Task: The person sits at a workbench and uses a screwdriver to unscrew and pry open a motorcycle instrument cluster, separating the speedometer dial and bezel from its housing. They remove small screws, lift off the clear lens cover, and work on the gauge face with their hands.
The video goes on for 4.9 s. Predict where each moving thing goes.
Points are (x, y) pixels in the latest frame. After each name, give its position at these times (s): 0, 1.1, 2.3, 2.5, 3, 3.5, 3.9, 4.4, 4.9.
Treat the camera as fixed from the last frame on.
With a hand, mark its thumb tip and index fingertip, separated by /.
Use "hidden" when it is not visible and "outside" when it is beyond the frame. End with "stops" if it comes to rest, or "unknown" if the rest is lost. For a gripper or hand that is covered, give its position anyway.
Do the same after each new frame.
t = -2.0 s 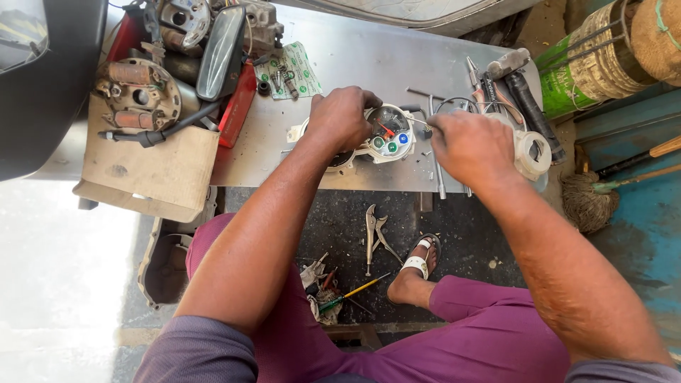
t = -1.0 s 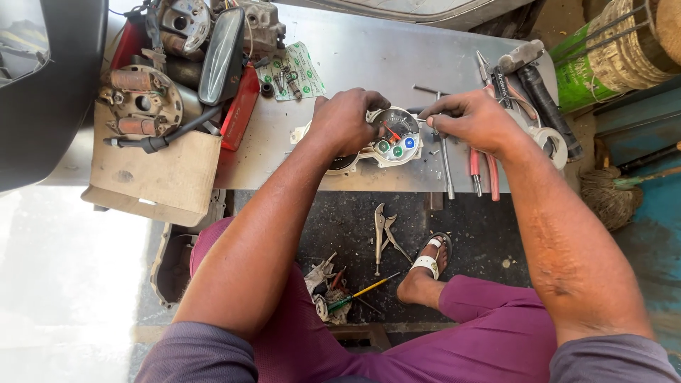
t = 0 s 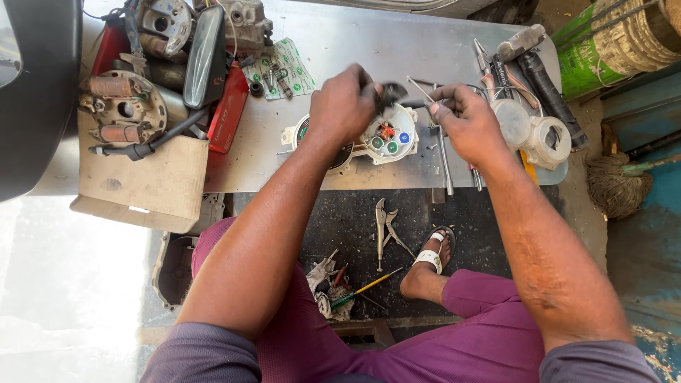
small screwdriver with dark green handle: (433, 101) (423, 158) (426, 158) (426, 158) (424, 156) (420, 159) stops
black fuel gauge face plate: (389, 95) (364, 87) (356, 100) (356, 100) (354, 103) (374, 109) (377, 112) (380, 108) (380, 104)
left hand: (380, 89)/(367, 93) (343, 89)/(348, 71) (333, 101)/(342, 83) (334, 101)/(342, 84) (338, 101)/(345, 86) (361, 110)/(360, 93) (366, 111)/(364, 100) stops
right hand: (431, 110)/(430, 99) (406, 161)/(398, 135) (416, 160)/(402, 144) (415, 158)/(404, 140) (414, 156)/(402, 135) (411, 159)/(396, 136) (409, 162)/(394, 140) (408, 164)/(391, 141) (405, 164)/(389, 141)

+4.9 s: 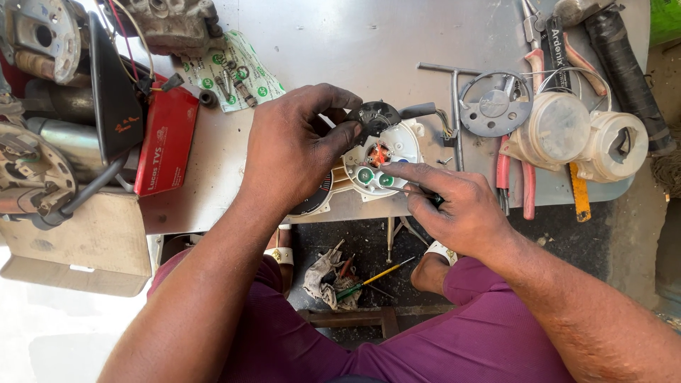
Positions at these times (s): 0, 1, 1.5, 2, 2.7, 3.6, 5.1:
small screwdriver with dark green handle: (424, 194) (420, 186) (427, 178) (435, 178) (430, 175) stops
black fuel gauge face plate: (373, 118) (377, 137) (378, 139) stops
left hand: (358, 129)/(355, 106) (361, 139)/(362, 121) (362, 140)/(358, 124) (349, 137)/(363, 118) (363, 142)/(367, 123) (361, 156)/(369, 116) (356, 170)/(373, 129)
right hand: (410, 195)/(387, 165) (413, 185)/(396, 153) (417, 180)/(405, 146) (419, 177)/(411, 142) (418, 175)/(408, 143) (418, 183)/(402, 149) (420, 183)/(404, 148)

